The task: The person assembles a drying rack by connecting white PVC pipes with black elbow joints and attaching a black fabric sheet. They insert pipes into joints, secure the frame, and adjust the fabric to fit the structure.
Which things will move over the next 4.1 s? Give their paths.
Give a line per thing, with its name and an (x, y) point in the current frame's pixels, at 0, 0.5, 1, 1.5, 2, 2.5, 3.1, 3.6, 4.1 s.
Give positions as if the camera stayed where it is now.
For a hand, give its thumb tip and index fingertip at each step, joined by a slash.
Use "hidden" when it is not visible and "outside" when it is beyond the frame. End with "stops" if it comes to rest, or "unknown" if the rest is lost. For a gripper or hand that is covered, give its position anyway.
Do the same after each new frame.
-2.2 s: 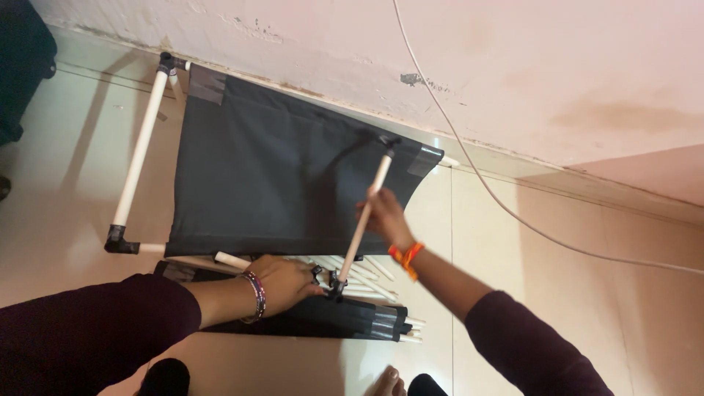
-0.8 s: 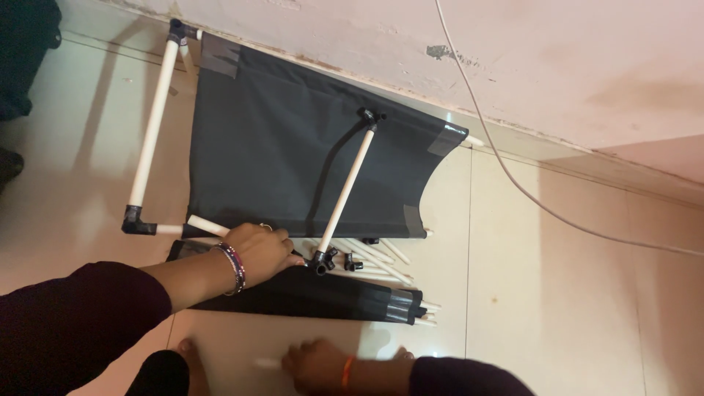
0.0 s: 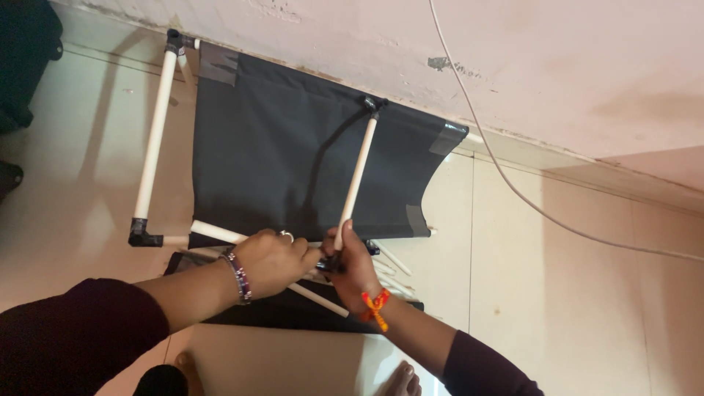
white pipe with black end joint: (356, 185) (332, 148) (390, 190) (354, 171) (366, 158) (318, 169) (359, 169) (338, 179) (339, 167)
short white pipe: (228, 235) (224, 281) (209, 253) (216, 289) (231, 251) (212, 309) (224, 263) (244, 308) (305, 270)
black plastic corner joint: (329, 264) (331, 264) (321, 243) (319, 252) (321, 242) (316, 262) (316, 248) (320, 274) (328, 266)
left hand: (299, 261)/(304, 253) (322, 246)/(300, 270) (317, 242)/(300, 257) (312, 248)/(299, 272) (299, 247)/(295, 239) (308, 265)/(292, 285) (302, 255)/(293, 250) (311, 288)/(290, 300) (271, 285)/(295, 267)
right hand: (350, 223)/(332, 235) (333, 217)/(330, 228) (314, 224)/(317, 242) (312, 246)/(316, 253) (314, 229)/(316, 238) (305, 259)/(307, 265) (310, 233)/(312, 249) (308, 265)/(307, 269) (321, 249)/(325, 259)

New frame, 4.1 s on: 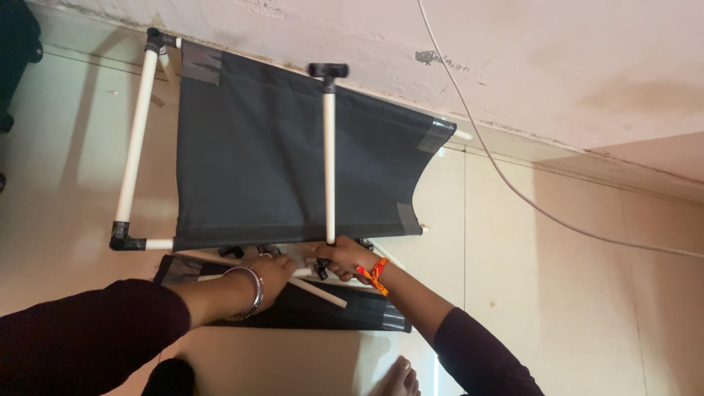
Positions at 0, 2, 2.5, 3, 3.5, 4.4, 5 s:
white pipe with black end joint: (330, 168) (319, 206) (307, 207) (252, 226) (346, 237) (201, 235) (269, 225)
short white pipe: (299, 273) (331, 280) (327, 279) (318, 277) stops
black plastic corner joint: (322, 267) (401, 240) (396, 235) (396, 229) (393, 237) (389, 251) hidden
left hand: (265, 289)/(288, 270) (337, 305)/(348, 302) (328, 274)/(348, 263) (349, 240)/(338, 236) (354, 239)/(339, 245) (306, 246)/(296, 249) (309, 270)/(329, 254)
right hand: (314, 251)/(319, 261) (378, 244)/(377, 239) (376, 236)/(374, 234) (375, 223)/(378, 233) (378, 259)/(377, 224) (378, 259)/(384, 249) (339, 287)/(333, 270)

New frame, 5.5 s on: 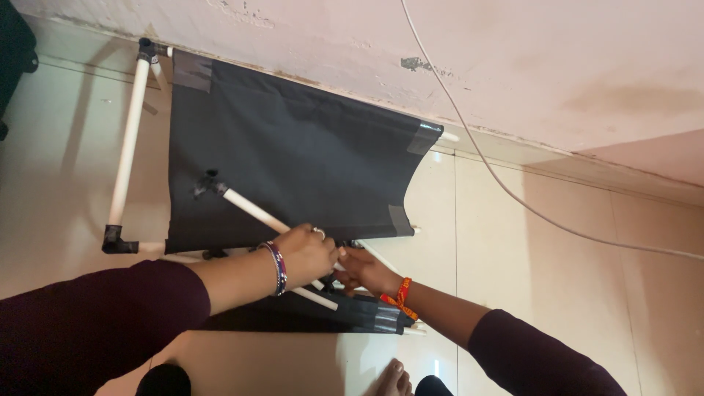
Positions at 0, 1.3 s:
white pipe with black end joint: (269, 221) (312, 212)
left hand: (323, 266)/(331, 250) (330, 221)/(316, 207)
right hand: (342, 248)/(331, 269) (326, 225)/(322, 245)

